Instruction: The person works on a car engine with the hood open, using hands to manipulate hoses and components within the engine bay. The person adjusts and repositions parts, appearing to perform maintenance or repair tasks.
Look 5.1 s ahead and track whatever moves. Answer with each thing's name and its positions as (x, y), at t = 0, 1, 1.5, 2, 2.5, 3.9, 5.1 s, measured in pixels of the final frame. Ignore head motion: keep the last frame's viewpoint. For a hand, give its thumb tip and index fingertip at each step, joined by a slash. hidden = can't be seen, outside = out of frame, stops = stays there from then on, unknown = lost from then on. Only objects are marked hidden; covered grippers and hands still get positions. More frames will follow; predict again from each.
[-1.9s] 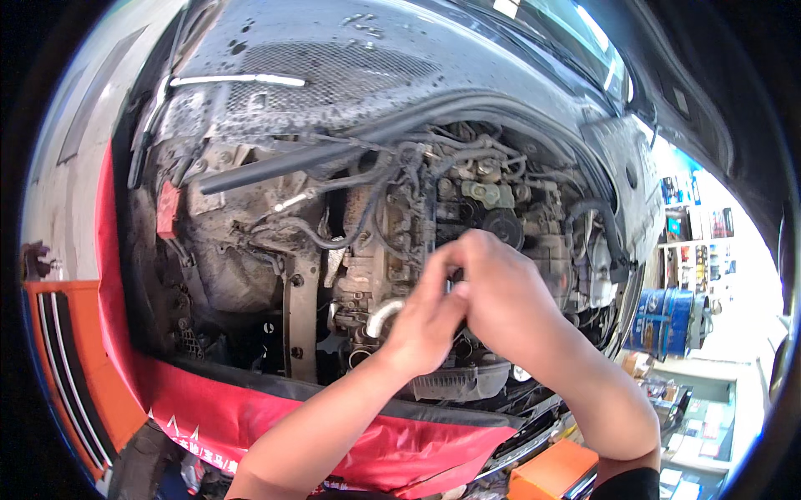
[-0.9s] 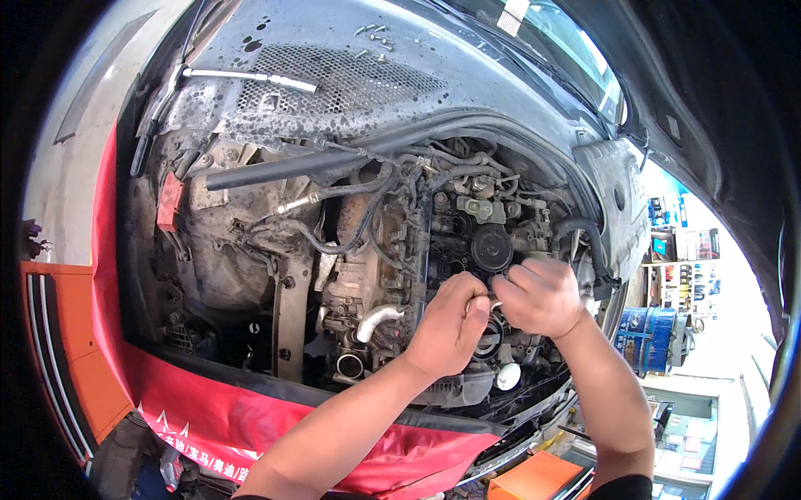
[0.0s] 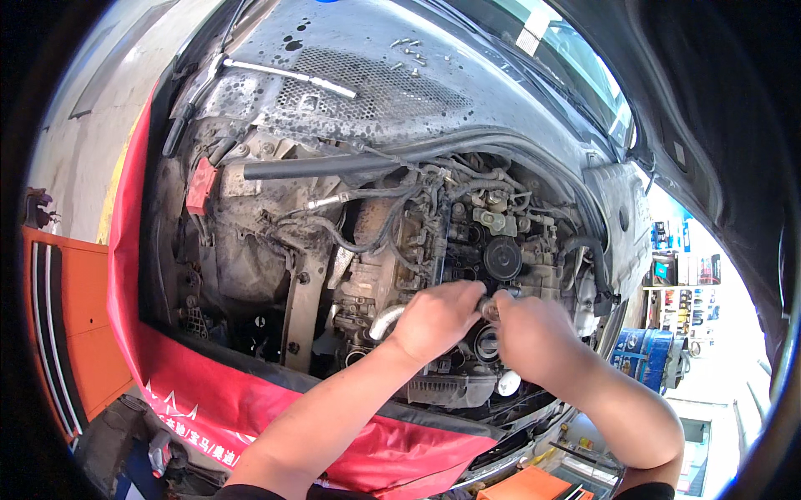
small black-handled hand tool: (489, 309) (496, 313) hidden hidden hidden hidden (555, 380)
left hand: (468, 306)/(477, 285) (475, 307)/(472, 292) (474, 300)/(469, 276) (444, 289)/(461, 282) (458, 287)/(475, 287) (456, 290)/(484, 286) (382, 54)/(378, 39)
right hand: (491, 320)/(499, 310) (486, 322)/(497, 296) (479, 309)/(486, 294) (501, 314)/(499, 289) (490, 321)/(491, 297) (481, 318)/(481, 307) outside/(485, 493)

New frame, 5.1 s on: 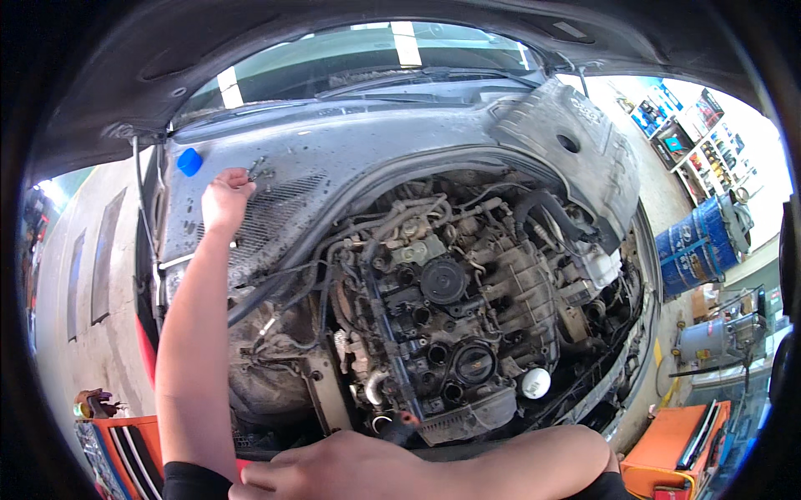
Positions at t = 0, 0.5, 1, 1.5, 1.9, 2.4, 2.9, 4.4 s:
small black-handled hand tool: (398, 429) outside outside outside outside outside hidden hidden
left hand: (250, 185)/(242, 174) (198, 367)/(190, 351) outside/(197, 496) (319, 491)/(305, 475) (397, 414)/(393, 408) (403, 419)/(399, 420) (427, 394)/(406, 402) (425, 365)/(404, 361)
right hand: outside outside outside outside (445, 421)/(444, 396) (437, 422)/(428, 400) (435, 395)/(436, 377) (356, 262)/(366, 240)

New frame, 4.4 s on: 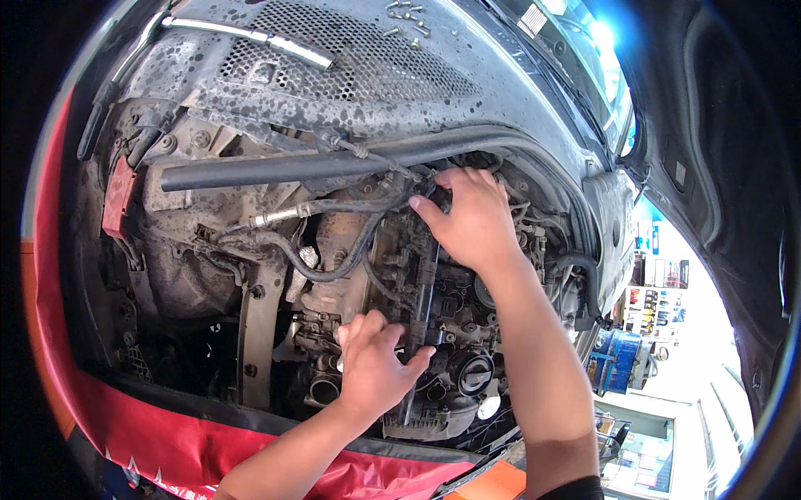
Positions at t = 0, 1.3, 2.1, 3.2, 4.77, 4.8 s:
long black wiring harness rail: (423, 300) (420, 295) (423, 318) stops
thin black sensor cable with plug: (388, 162) (382, 150) (389, 145) (386, 142) (378, 183) (382, 177)
grey electrical connector: hidden (430, 186) (432, 194) (420, 183) (414, 231) (416, 233)
left hand: (426, 354)/(402, 338) (402, 208)/(408, 191) (398, 196)/(409, 186) (383, 196)/(398, 196) (386, 242)/(388, 234) (386, 247)/(389, 241)
right hand: (422, 200)/(446, 185) (424, 199)/(439, 184) (428, 203)/(421, 175) (420, 189)/(422, 178) (426, 231)/(417, 219) (426, 233)/(416, 221)

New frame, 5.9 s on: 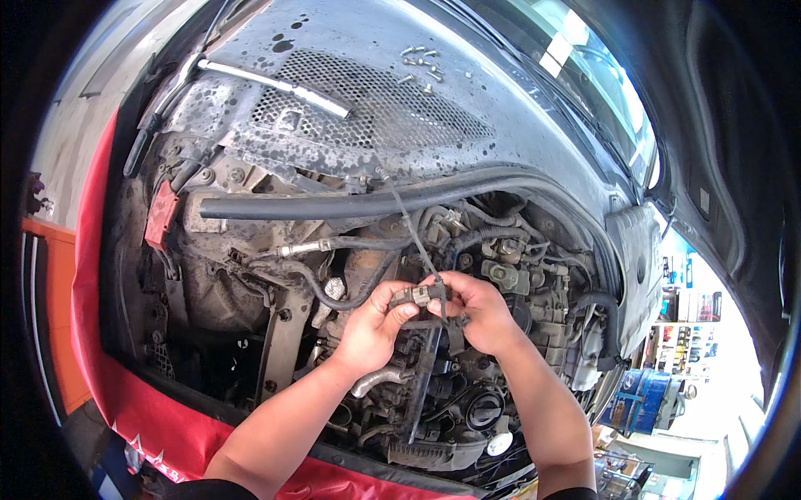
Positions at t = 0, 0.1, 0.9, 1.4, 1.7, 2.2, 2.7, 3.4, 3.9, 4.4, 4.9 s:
long black wiring harness rail: (424, 362) (424, 362) (424, 362) (424, 362) (424, 362) (435, 349) (438, 348) (445, 339) (421, 352) (412, 358) (416, 367)
thin black sensor cable with plug: (412, 231) (412, 229) (425, 237) (399, 260) (320, 258) (243, 252) stops
grey electrical connector: (423, 295) (423, 295) (433, 295) (462, 264) (437, 227) stops
left hand: (414, 307)/(413, 291) (415, 308)/(411, 291) (433, 316)/(427, 271) (396, 348)/(387, 335) (336, 315)/(344, 292) (374, 360)/(378, 344) (415, 317)/(407, 291) (427, 344)/(418, 311) (373, 400)/(369, 377) (389, 408)/(361, 401) (370, 393)/(364, 398)
right hand: (427, 306)/(423, 285) (425, 304)/(422, 284) (448, 314)/(428, 285) (456, 287)/(457, 249) (458, 303)/(479, 278) (429, 304)/(457, 308) (427, 304)/(450, 308) (444, 349)/(459, 334) (445, 338)/(449, 321) (454, 351)/(460, 326) (403, 433)/(396, 427)

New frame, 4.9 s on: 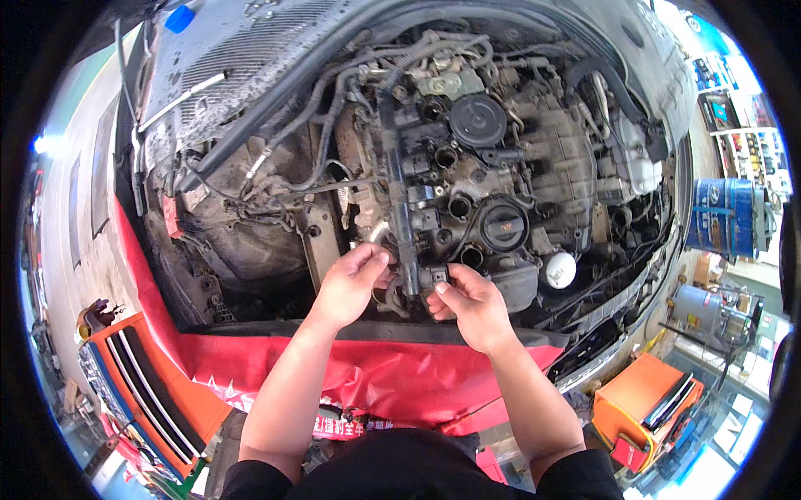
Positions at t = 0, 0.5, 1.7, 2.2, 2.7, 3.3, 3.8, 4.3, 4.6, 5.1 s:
long black wiring harness rail: (399, 206) (404, 194) (405, 187) (400, 184) (407, 174) (397, 180) (390, 182) (392, 163) (389, 177) (400, 197)
left hand: (387, 255)/(390, 264) (397, 254)/(393, 253) (392, 193)/(395, 180) (386, 166)/(374, 158) (389, 127)/(397, 127) (409, 137)/(383, 141) (393, 142)/(372, 142) (400, 128)/(410, 109) (397, 128)/(398, 111) (375, 171)/(363, 157)
right hand: (437, 286)/(432, 283) (454, 287)/(446, 284) (413, 174)/(432, 160) (409, 178)/(425, 164) (411, 178)/(425, 162) (395, 176)/(407, 160) (405, 217)/(430, 181) (385, 217)/(406, 187) (386, 296)/(386, 256) (377, 421)/(375, 406)

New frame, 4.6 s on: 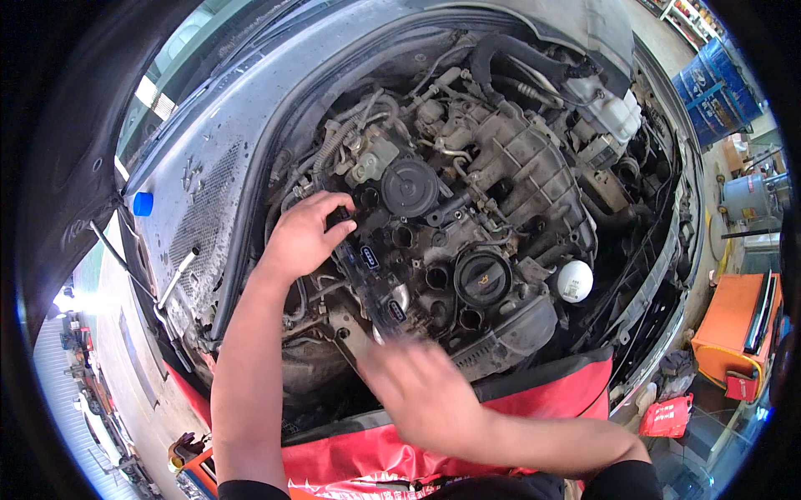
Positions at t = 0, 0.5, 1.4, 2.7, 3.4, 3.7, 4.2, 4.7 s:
small black-handled hand tool: hidden (433, 476) (456, 473) (322, 257) (322, 265) (306, 231) (326, 216) (320, 226)
long black wiring harness rail: (363, 278) (385, 287) (397, 262) (384, 237) (392, 239) (386, 235) (394, 244) (388, 247)
left hand: (350, 229)/(345, 211) (352, 276)/(337, 267) (418, 295)/(384, 267) (437, 304)/(406, 265) (441, 302)/(417, 260) (438, 304)/(413, 262) (440, 303)/(407, 262) (439, 309)/(397, 267)
right hand: (392, 389)/(376, 358) (453, 479)/(448, 466) (463, 481)/(461, 472) (324, 269)/(321, 249) (325, 273)/(319, 256) (310, 243)/(302, 221) (318, 228)/(331, 208) (312, 230)/(319, 219)

